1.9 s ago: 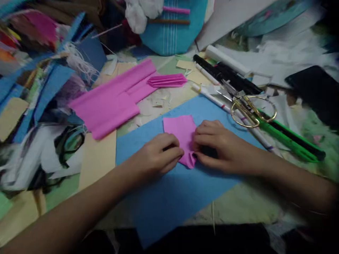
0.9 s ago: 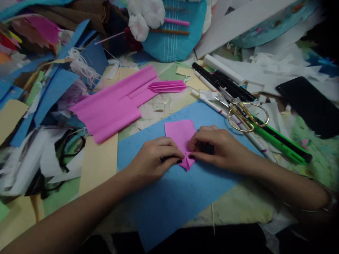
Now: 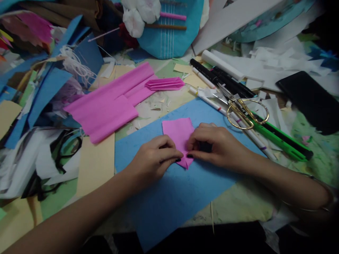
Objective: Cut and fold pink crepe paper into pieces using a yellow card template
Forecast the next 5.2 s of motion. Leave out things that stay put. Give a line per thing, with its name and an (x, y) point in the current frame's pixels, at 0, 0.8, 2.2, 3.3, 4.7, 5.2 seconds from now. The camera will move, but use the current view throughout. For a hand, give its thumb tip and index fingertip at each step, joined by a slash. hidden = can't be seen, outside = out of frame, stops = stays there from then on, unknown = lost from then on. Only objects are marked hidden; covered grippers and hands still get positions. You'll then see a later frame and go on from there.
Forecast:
left hand: (178, 156)/(183, 158) (186, 172)/(193, 168) (200, 221)/(186, 170) (198, 233)/(184, 171) (194, 228)/(182, 168) (207, 243)/(191, 167)
right hand: (190, 152)/(190, 152) (191, 153)/(184, 157) (191, 152)/(188, 151) (192, 152)/(183, 158) (190, 154)/(181, 158) (189, 153)/(184, 145)

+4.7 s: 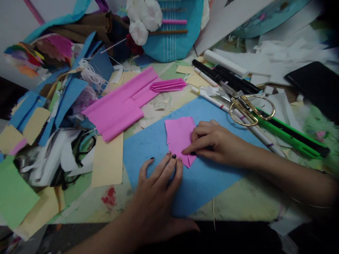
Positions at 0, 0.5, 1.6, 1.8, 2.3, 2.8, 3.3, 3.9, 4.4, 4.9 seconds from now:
left hand: (196, 222)/(184, 165) (209, 237)/(193, 163) (213, 220)/(192, 160) (215, 221)/(192, 160) (214, 221)/(193, 161) (208, 219)/(194, 163) (210, 216)/(194, 162) (208, 215)/(195, 160) (216, 212)/(196, 157) (208, 212)/(185, 160)
right hand: (192, 151)/(183, 155) (192, 150)/(186, 142) (190, 149)/(190, 144) (190, 149)/(190, 144) (191, 149)/(189, 145) (192, 148)/(194, 139) (195, 150)/(197, 143) (206, 139)/(202, 140) (198, 146)/(202, 145) (197, 145)/(203, 145)

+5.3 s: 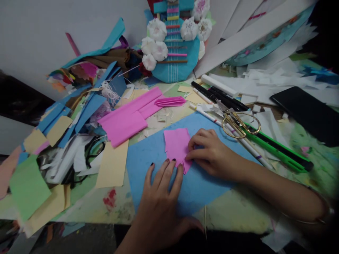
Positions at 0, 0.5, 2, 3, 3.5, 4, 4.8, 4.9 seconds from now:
small pink crepe paper piece: (177, 148) (185, 151) (179, 141) stops
left hand: (200, 219)/(184, 168) (193, 218)/(184, 171) (171, 158)/(178, 160) (178, 153)/(182, 151) (178, 153)/(180, 155) (178, 153)/(180, 155) (179, 153)/(186, 151) (179, 153)/(188, 151)
right hand: (192, 155)/(187, 161) (202, 142)/(191, 144) (201, 149)/(187, 150) (191, 152)/(188, 151) (191, 152)/(189, 152) (190, 150)/(189, 150) stops

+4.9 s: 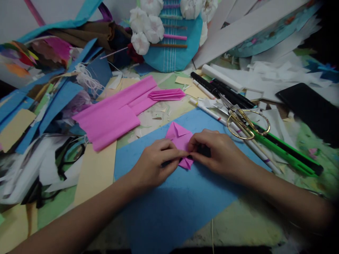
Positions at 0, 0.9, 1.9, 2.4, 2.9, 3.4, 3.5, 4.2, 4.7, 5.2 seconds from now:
small pink crepe paper piece: (181, 144) (181, 145) (183, 145) (183, 145) (188, 145) stops
left hand: (180, 158)/(190, 155) (179, 158)/(185, 161) (178, 158)/(185, 160) (176, 155)/(181, 152) (187, 154)/(184, 159) (188, 154)/(186, 157) stops
right hand: (190, 153)/(191, 152) (192, 161)/(191, 163) (197, 178)/(190, 177) (200, 177)/(193, 181) (199, 179)/(196, 182) (201, 179)/(204, 191) (200, 178)/(205, 192) (205, 175)/(197, 173) (205, 177)/(197, 178) (202, 171)/(200, 174)

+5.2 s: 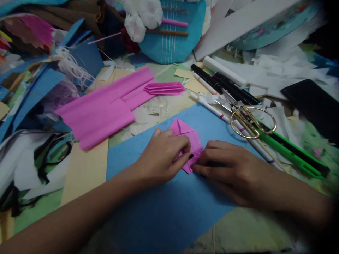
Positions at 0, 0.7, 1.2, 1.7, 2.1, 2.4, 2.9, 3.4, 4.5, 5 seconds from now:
small pink crepe paper piece: (189, 144) (183, 144) (183, 143) (182, 144) (181, 144) (181, 144) (177, 138) (173, 132) (177, 142) (178, 142)
left hand: (188, 153)/(186, 155) (200, 204)/(200, 178) (206, 215)/(195, 181) (207, 221)/(194, 178) (207, 219)/(195, 178) (207, 220)/(197, 178) (168, 155)/(172, 156) (161, 145)/(165, 136) (174, 158)/(172, 161) (173, 159)/(170, 158)
right hand: (204, 174)/(201, 176) (206, 174)/(199, 178) (205, 170)/(190, 171) (208, 159)/(195, 158) (210, 155)/(198, 155) (211, 150)/(199, 150) (207, 177)/(192, 173) (207, 173)/(188, 161) (197, 186)/(183, 176) (195, 184)/(187, 183)

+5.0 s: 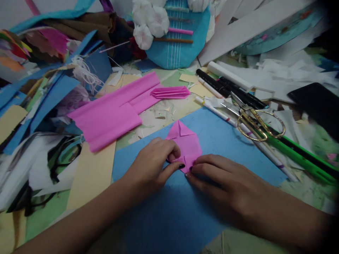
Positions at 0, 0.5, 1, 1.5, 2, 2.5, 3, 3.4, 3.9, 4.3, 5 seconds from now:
small pink crepe paper piece: (185, 145) (186, 145) (185, 146) (185, 146) (185, 145) (185, 147) (184, 145) (183, 148) (191, 136) (189, 147) (186, 148)
left hand: (180, 162)/(177, 161) (177, 159)/(174, 160) (165, 154)/(173, 159) (176, 159)/(168, 156) (161, 153)/(160, 155) (179, 160)/(166, 156) (176, 157)/(162, 152) (148, 141)/(160, 138) (170, 144)/(179, 138) (175, 160)/(177, 162) (176, 160)/(180, 162)
right hand: (204, 187)/(194, 186) (202, 190)/(191, 184) (200, 192)/(190, 185) (199, 189)/(189, 184) (198, 189)/(187, 183) (198, 190)/(185, 182) (199, 189)/(187, 182) (201, 178)/(200, 176) (217, 145)/(207, 147) (216, 153)/(204, 154) (210, 163)/(201, 157)

